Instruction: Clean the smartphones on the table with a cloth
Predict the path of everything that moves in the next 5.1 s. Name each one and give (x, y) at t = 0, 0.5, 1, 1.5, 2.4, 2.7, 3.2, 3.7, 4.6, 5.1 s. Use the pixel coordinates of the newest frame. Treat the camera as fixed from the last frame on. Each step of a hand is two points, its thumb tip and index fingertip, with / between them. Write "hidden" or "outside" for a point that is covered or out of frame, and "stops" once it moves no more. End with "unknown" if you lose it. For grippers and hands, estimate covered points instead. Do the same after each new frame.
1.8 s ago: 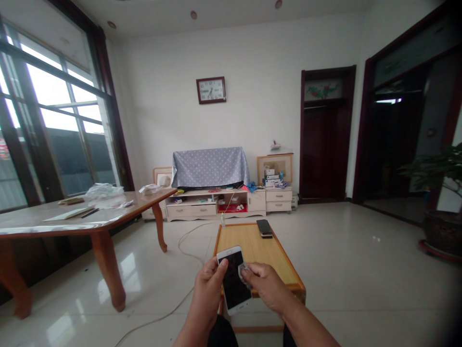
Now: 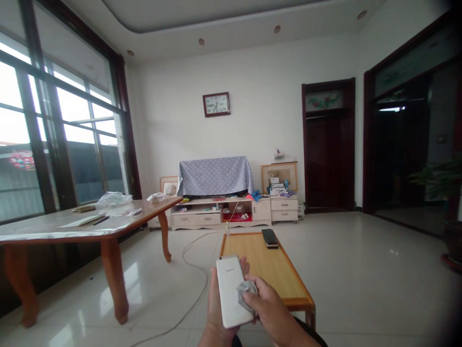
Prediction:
white smartphone: (233, 291) (231, 299) (231, 309) (226, 308) (220, 304) (222, 307) (221, 306) (221, 304) (221, 309) (221, 312)
small gray cloth: (246, 293) (248, 297) (230, 296) (226, 295) (222, 289) (221, 301) (231, 279) (226, 282) (226, 286) (224, 302)
left hand: (219, 268)/(241, 261) (216, 274)/(239, 264) (218, 278)/(247, 272) (217, 278)/(240, 270) (212, 276)/(232, 266) (218, 280)/(235, 266) unknown
right hand: (244, 290)/(240, 281) (247, 300)/(242, 299) (238, 306)/(230, 305) (233, 314)/(222, 296) (225, 309)/(215, 286) (222, 312)/(212, 289) (224, 300)/(217, 277) (220, 308)/(213, 284) (221, 316)/(215, 285) (221, 329)/(215, 290)

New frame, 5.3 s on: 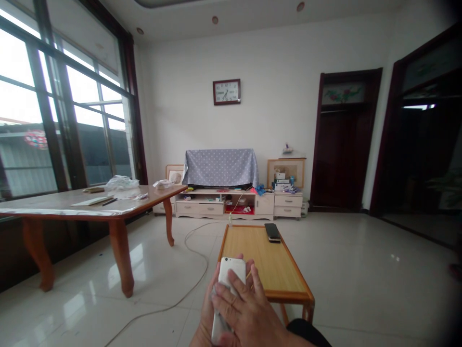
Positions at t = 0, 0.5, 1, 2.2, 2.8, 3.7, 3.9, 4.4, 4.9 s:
white smartphone: (229, 295) (228, 290) (224, 292) (222, 285) (225, 290) (229, 299) (227, 292) (228, 288) (222, 290)
small gray cloth: (219, 303) (211, 319) (224, 298) (235, 314) (226, 302) (235, 279) (226, 312) (219, 300) (222, 298)
left hand: (222, 267)/(242, 258) (219, 266)/(238, 256) (216, 264)/(234, 254) (210, 259)/(228, 249) (213, 264)/(228, 253) (222, 265)/(242, 257) (218, 266)/(234, 255) (218, 263)/(233, 251) (214, 263)/(228, 253)
right hand: (217, 344)/(212, 300) (217, 340)/(207, 321) (217, 344)/(215, 294) outside/(227, 295) outside/(220, 293) (224, 308)/(227, 263) (221, 325)/(216, 291) (215, 328)/(212, 287) (218, 320)/(214, 292)

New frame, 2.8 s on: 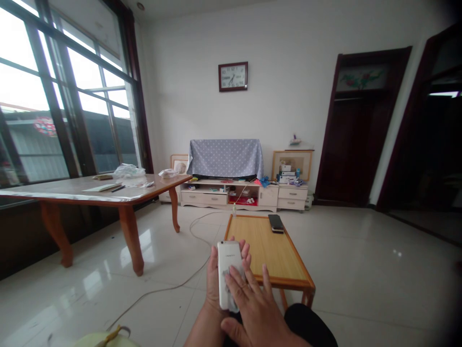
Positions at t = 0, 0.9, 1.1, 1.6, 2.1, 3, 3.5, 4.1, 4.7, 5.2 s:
white smartphone: (230, 274) (235, 283) (232, 276) (233, 272) (227, 274) (232, 279) (233, 283) (233, 281) (231, 274) (233, 273)
small gray cloth: (232, 285) (241, 265) (231, 294) (225, 283) (227, 281) (233, 267) (235, 272) (241, 271) (243, 281) (235, 293)
left hand: (219, 249)/(234, 240) (227, 251)/(248, 244) (224, 252)/(240, 242) (223, 250)/(238, 238) (219, 249)/(233, 240) (229, 257)/(244, 247) (230, 255)/(246, 247) (226, 251)/(244, 244) (218, 247)/(235, 237) (220, 247)/(237, 239)
right hand: (225, 325)/(226, 276) (230, 290)/(233, 250) (227, 305)/(222, 274) (221, 307)/(218, 271) (223, 300)/(220, 275) (228, 282)/(228, 254) (228, 289)/(230, 257) (230, 291)/(235, 253) (233, 308)/(236, 265) (235, 309)/(230, 287)

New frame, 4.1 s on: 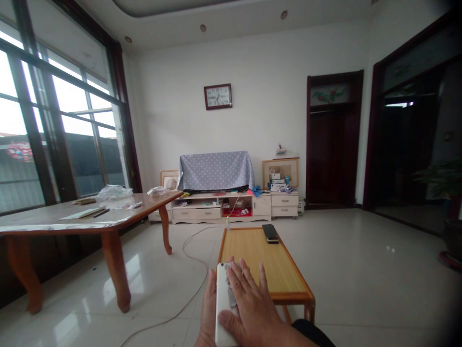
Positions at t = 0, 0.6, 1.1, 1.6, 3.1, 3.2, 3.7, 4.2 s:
white smartphone: (226, 304) (223, 295) (225, 294) (230, 295) (235, 310) (236, 305) (235, 302) hidden
small gray cloth: (232, 291) (235, 302) (228, 317) (219, 314) (239, 298) (243, 289) (246, 290) (234, 302)
left hand: (217, 271)/(235, 261) (209, 268)/(226, 254) (211, 267)/(228, 256) (217, 269)/(234, 256) (230, 273)/(246, 261) (231, 271)/(247, 262) (228, 270)/(244, 261) unknown
right hand: (222, 316)/(226, 272) (226, 335)/(228, 285) (229, 335)/(223, 311) (227, 330)/(217, 310) (229, 321)/(231, 274) (235, 310)/(238, 267) (234, 320)/(237, 271) (235, 318)/(227, 287)

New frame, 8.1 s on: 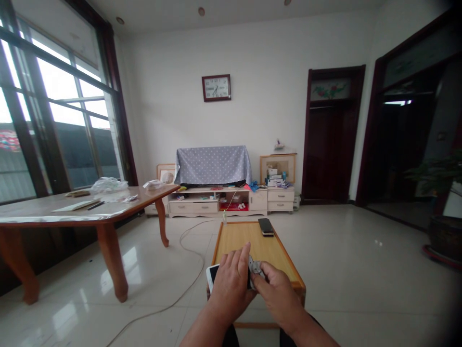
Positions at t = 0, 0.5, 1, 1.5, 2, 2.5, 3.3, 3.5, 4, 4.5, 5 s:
white smartphone: (230, 277) (242, 271) (250, 271) (249, 270) (245, 270) (243, 270) (242, 266) (250, 273) (248, 271) (251, 267) (253, 266)
small gray cloth: (256, 268) (270, 264) (271, 260) (269, 258) (268, 267) (268, 271) (268, 268) (268, 260) (267, 259) (271, 266) (277, 260)
left hand: (250, 285)/(249, 245) (245, 276)/(244, 252) (247, 275)/(252, 252) (248, 275)/(248, 253) (245, 273)/(244, 252) (245, 274)/(244, 252) (246, 270)/(243, 249) (249, 277)/(250, 255) (247, 278)/(249, 254) (251, 273)/(248, 243) (251, 272)/(224, 238)
right hand: (251, 271)/(251, 280) (268, 270)/(262, 267) (272, 264)/(269, 268) (270, 265)/(269, 269) (269, 272)/(269, 276) (268, 271)/(268, 275) (269, 271)/(269, 275) (269, 265)/(269, 268) (267, 263)/(265, 267) (268, 264)/(265, 271) (275, 261)/(271, 265)

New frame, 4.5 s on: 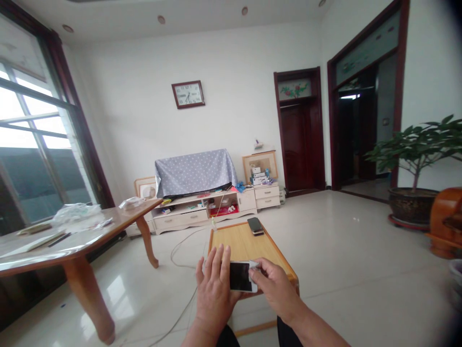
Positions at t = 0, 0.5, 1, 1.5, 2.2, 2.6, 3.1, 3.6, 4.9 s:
white smartphone: (236, 276) (239, 274) (241, 265) (242, 267) (248, 269) (248, 273) (259, 279) (257, 284) (246, 280)
small gray cloth: (256, 270) (261, 262) (266, 253) (266, 264) (265, 265) (266, 272) (263, 271) (257, 269) (265, 281)
left hand: (238, 281)/(230, 251) (239, 280)/(208, 250) (231, 260)/(225, 261) (234, 263)/(231, 263) (242, 265)/(239, 265) (241, 268)/(239, 266) (252, 278)/(254, 276) (251, 282)/(250, 276) (239, 271)/(236, 263)
right hand: (251, 270)/(251, 276) (258, 264)/(256, 269) (264, 256)/(258, 253) (263, 265)/(259, 264) (260, 271)/(264, 268) (263, 278)/(265, 274) (260, 277)/(264, 275) (257, 279)/(259, 275) (264, 289)/(263, 285)

